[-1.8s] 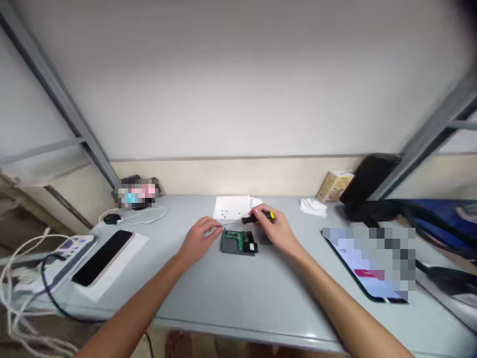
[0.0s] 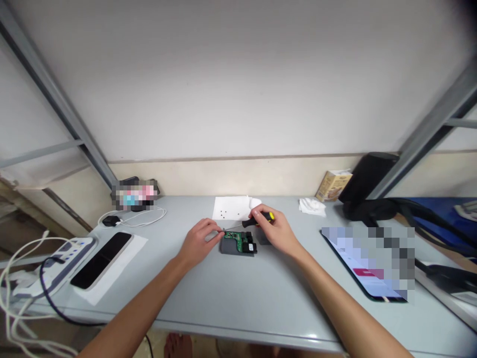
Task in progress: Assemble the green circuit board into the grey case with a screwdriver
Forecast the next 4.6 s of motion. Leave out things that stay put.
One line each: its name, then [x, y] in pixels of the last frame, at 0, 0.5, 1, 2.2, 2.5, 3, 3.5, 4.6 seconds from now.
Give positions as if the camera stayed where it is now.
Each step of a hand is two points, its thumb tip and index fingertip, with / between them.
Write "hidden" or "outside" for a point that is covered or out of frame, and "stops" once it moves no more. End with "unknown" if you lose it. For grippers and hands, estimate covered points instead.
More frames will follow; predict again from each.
black and yellow screwdriver: [252, 221] [248, 214] [255, 213] [270, 209] [269, 209] [269, 210] [267, 211] [248, 216]
left hand: [222, 233]/[222, 234] [225, 234]/[227, 236] [234, 239]/[235, 243] [244, 251]/[243, 229] [248, 253]/[249, 237] [246, 255]/[247, 238] [245, 250]/[246, 231] [223, 228]/[228, 231]
right hand: [252, 211]/[252, 220] [253, 211]/[253, 203] [259, 205]/[256, 197] [272, 195]/[273, 194] [271, 198]/[272, 194] [271, 199]/[274, 195] [268, 200]/[271, 196] [249, 211]/[252, 204]

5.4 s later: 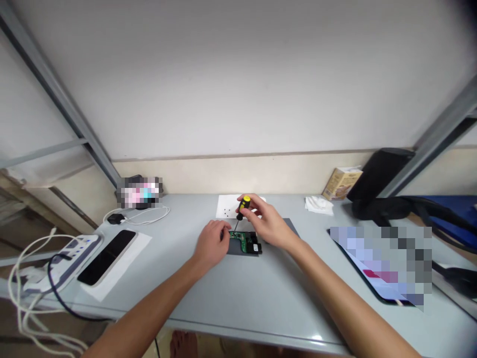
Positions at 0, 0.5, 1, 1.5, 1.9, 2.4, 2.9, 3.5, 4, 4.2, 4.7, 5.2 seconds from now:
left hand: [224, 230]/[231, 231] [228, 234]/[233, 232] [227, 235]/[232, 235] stops
right hand: [241, 210]/[237, 202] [237, 207]/[232, 204] [233, 207]/[242, 205] [234, 202]/[240, 206] [252, 190]/[237, 193] [244, 196]/[249, 202] [245, 197]/[248, 203] [251, 192]/[246, 201] [254, 190]/[245, 198] [248, 195]/[244, 202] [254, 190]/[243, 197] [252, 194]/[246, 201]

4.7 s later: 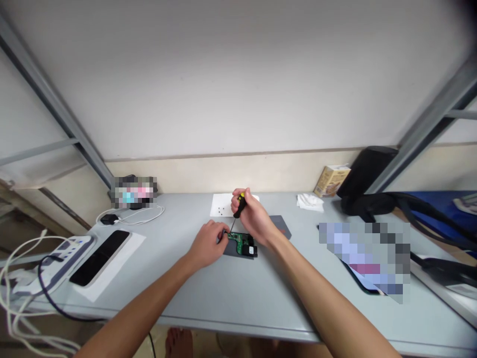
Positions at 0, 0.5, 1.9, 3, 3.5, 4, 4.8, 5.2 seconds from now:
right hand: [245, 188]/[236, 196] [243, 192]/[238, 200] [244, 190]/[235, 201] [238, 196]/[241, 202] [244, 190]/[237, 197] [244, 188]/[240, 198] [244, 188]/[241, 199] [238, 197]/[239, 200]

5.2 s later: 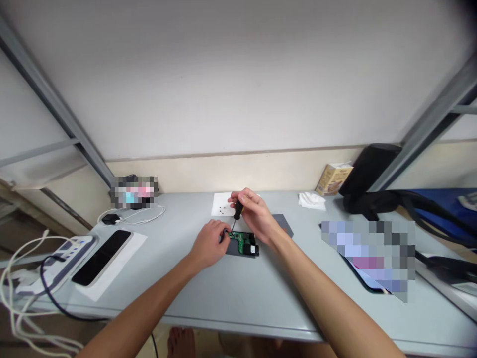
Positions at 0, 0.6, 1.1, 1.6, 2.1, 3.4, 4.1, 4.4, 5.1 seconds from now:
black and yellow screwdriver: [238, 211] [238, 211] [240, 213] [238, 212] [239, 212] [250, 197] [245, 201] stops
left hand: [225, 234]/[231, 234] [224, 234]/[231, 235] [225, 234]/[232, 235] [225, 234]/[231, 235] [224, 235]/[230, 235] [222, 231]/[231, 230] [225, 225]/[227, 230] stops
right hand: [239, 196]/[241, 199] [240, 193]/[240, 200] [238, 197]/[244, 201] [239, 194]/[235, 200] [239, 193]/[238, 201] [252, 188]/[252, 193] stops

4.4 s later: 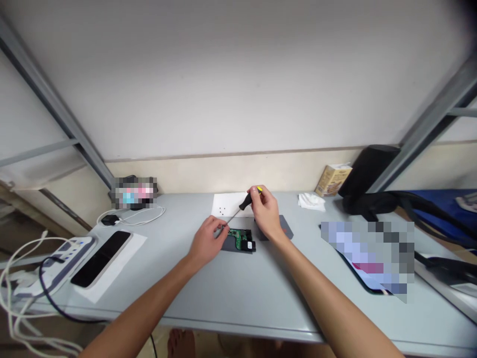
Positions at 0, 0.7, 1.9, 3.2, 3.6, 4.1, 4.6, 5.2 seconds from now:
black and yellow screwdriver: [246, 202] [247, 203] [245, 201] [249, 212] [245, 213] [250, 209] [254, 209] [252, 215]
left hand: [225, 227]/[227, 231] [224, 225]/[227, 227] [221, 221]/[224, 222] [242, 247]/[244, 228] [242, 248]/[244, 231] [242, 247]/[244, 234] [241, 246]/[239, 234] [224, 233]/[230, 231]
right hand: [252, 187]/[248, 195] [252, 187]/[249, 196] [252, 187]/[249, 194] [243, 202]/[247, 209] [240, 204]/[239, 208] [255, 191]/[247, 202] [260, 185]/[249, 195] [254, 197]/[253, 204]

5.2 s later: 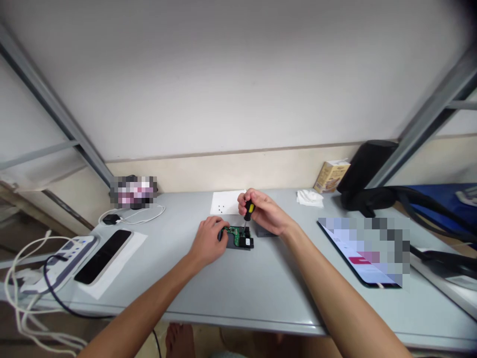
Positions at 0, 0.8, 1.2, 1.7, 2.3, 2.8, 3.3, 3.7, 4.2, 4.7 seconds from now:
left hand: [223, 231]/[229, 229] [222, 230]/[230, 230] [232, 234]/[237, 225] [251, 249]/[250, 231] [249, 247]/[245, 230] [249, 248]/[240, 237] stops
right hand: [250, 194]/[250, 202] [252, 196]/[253, 205] [255, 183]/[246, 198] [252, 191]/[249, 202] [255, 187]/[243, 203] [254, 184]/[250, 195] [245, 192]/[253, 199] [247, 194]/[253, 198] [250, 190]/[250, 196] [250, 186]/[245, 194]

